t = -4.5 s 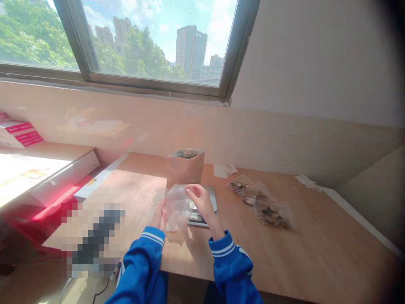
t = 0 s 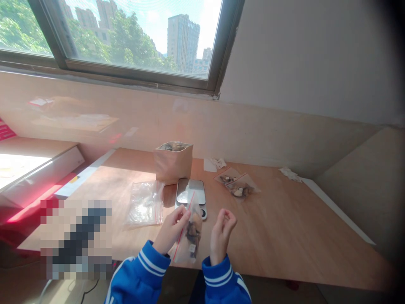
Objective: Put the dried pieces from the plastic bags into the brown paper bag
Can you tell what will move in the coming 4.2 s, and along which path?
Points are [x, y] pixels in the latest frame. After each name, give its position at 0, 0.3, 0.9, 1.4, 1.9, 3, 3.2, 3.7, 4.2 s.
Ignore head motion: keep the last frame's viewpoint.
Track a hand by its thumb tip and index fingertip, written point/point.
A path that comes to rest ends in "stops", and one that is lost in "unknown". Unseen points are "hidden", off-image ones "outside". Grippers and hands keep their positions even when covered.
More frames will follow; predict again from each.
clear zip bag: [189, 231] [177, 210] [193, 214] [180, 211] [174, 208] [173, 201] [173, 200] [172, 195] [162, 191]
left hand: [192, 212]/[185, 224] [183, 208]/[182, 221] [178, 206]/[174, 218] [169, 206]/[188, 206] [165, 200]/[176, 207] [167, 200]/[175, 197] [174, 207]/[175, 195] [172, 206]/[169, 196] [157, 201]/[160, 195]
right hand: [223, 212]/[220, 212] [181, 219]/[178, 224] [212, 204]/[210, 218] [202, 201]/[194, 214] [182, 206]/[177, 201] [172, 205]/[178, 197] [175, 204]/[180, 196] [173, 199]/[173, 196] [187, 170]/[185, 169]

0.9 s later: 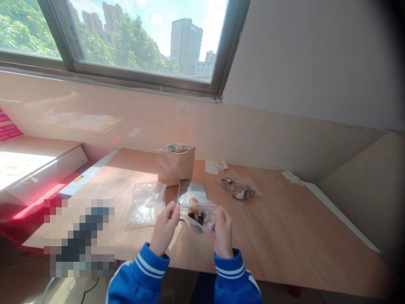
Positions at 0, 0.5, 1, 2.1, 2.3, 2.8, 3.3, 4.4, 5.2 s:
clear zip bag: [196, 215] [183, 212] [177, 209] [177, 202] [177, 201] [176, 196] [165, 192] [156, 194] [151, 195]
handful of dried pieces: hidden hidden hidden hidden hidden hidden [186, 177] [175, 151] hidden
left hand: [180, 206]/[176, 219] [171, 206]/[190, 207] [168, 201]/[178, 208] [169, 200]/[177, 198] [177, 208]/[177, 196] [174, 207]/[171, 197] [160, 201]/[162, 195] [152, 200]/[154, 198] [154, 200]/[156, 196]
right hand: [214, 206]/[212, 220] [204, 203]/[196, 215] [184, 207]/[179, 202] [175, 206]/[180, 198] [177, 204]/[182, 197] [175, 200]/[175, 197] [189, 171]/[187, 170] [171, 151]/[171, 151] [164, 185]/[158, 185]

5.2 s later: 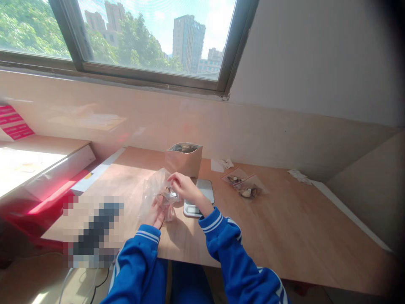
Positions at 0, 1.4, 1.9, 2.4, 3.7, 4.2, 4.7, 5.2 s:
handful of dried pieces: hidden [171, 192] [173, 185] [168, 197] [180, 142] [178, 149] stops
right hand: [174, 181]/[168, 182] [163, 197]/[166, 192] [169, 188]/[171, 183] [163, 201]/[161, 194] [175, 142]/[173, 138] [173, 152]/[171, 145] [175, 151]/[174, 145] [179, 149]/[178, 150]

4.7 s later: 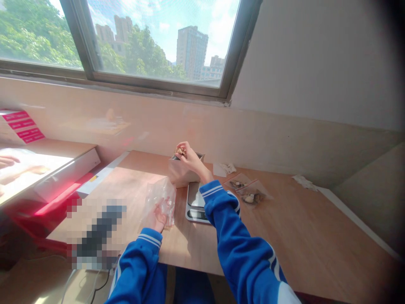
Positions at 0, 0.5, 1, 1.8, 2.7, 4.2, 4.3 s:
clear zip bag: [161, 199] [161, 199] [162, 199] [191, 204] [185, 193] [164, 194] [165, 197]
left hand: [162, 203]/[164, 198] [162, 203]/[165, 198] [167, 202]/[166, 198] [175, 194]/[180, 195] [176, 201]/[177, 211] [158, 195]/[157, 188] [158, 198]/[156, 193]
right hand: [178, 155]/[177, 149] [182, 153]/[181, 154] [178, 177]/[178, 177] [205, 184]/[201, 190] [194, 206]/[191, 200] [246, 206]/[248, 199] [246, 207]/[248, 199]

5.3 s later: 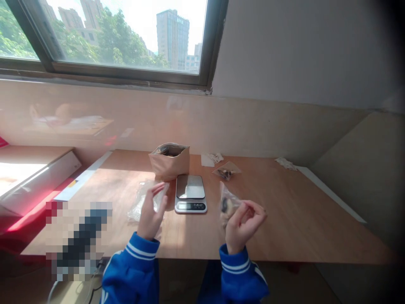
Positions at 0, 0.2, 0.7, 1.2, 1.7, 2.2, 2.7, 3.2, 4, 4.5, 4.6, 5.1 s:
clear zip bag: [230, 209] hidden [153, 224] [159, 230] [169, 243] [174, 260] [169, 250] [161, 241] [155, 220] [149, 208] [149, 207] [142, 201]
handful of dried pieces: hidden hidden hidden hidden hidden hidden hidden hidden [173, 212] [175, 201] [177, 197] [177, 133]
left hand: [166, 199]/[164, 186] [189, 215]/[188, 208] [168, 202]/[168, 212] [177, 209]/[176, 218] [186, 213]/[184, 221] [188, 221]/[185, 231] [166, 216]/[157, 225] [156, 209]/[169, 212] [156, 209]/[166, 213] [146, 201]/[158, 197] [146, 200]/[157, 195] [144, 203]/[154, 198]
right hand: [243, 205]/[244, 202] [225, 200]/[226, 197] [168, 219]/[172, 229] [176, 214]/[176, 227] [187, 216]/[192, 231] [183, 227]/[183, 235] [201, 216]/[206, 229] [205, 215]/[199, 222] [166, 219]/[167, 201] [170, 205]/[170, 192] [174, 201]/[173, 189] [176, 138]/[175, 131]

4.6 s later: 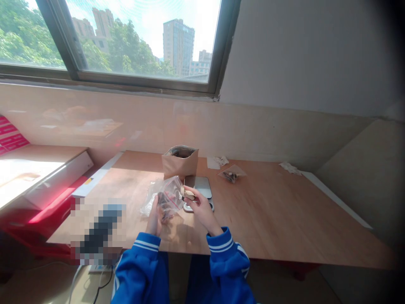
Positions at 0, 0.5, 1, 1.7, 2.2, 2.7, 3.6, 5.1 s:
clear zip bag: [169, 198] [160, 196] [159, 197] [160, 194] [163, 196] [159, 199] [163, 197] [162, 196]
handful of dried pieces: [189, 194] [189, 135] [183, 138] [176, 149] hidden hidden hidden hidden
left hand: [159, 196]/[169, 193] [155, 200]/[164, 196] [155, 199]/[162, 197] [156, 199]/[163, 197] [160, 200]/[164, 198] [161, 199]/[167, 193] [163, 205]/[164, 194] [164, 202]/[161, 194]
right hand: [186, 198]/[185, 187] [188, 140]/[187, 134] [183, 143]/[180, 136] [176, 152]/[175, 154] [180, 156]/[178, 153] unknown

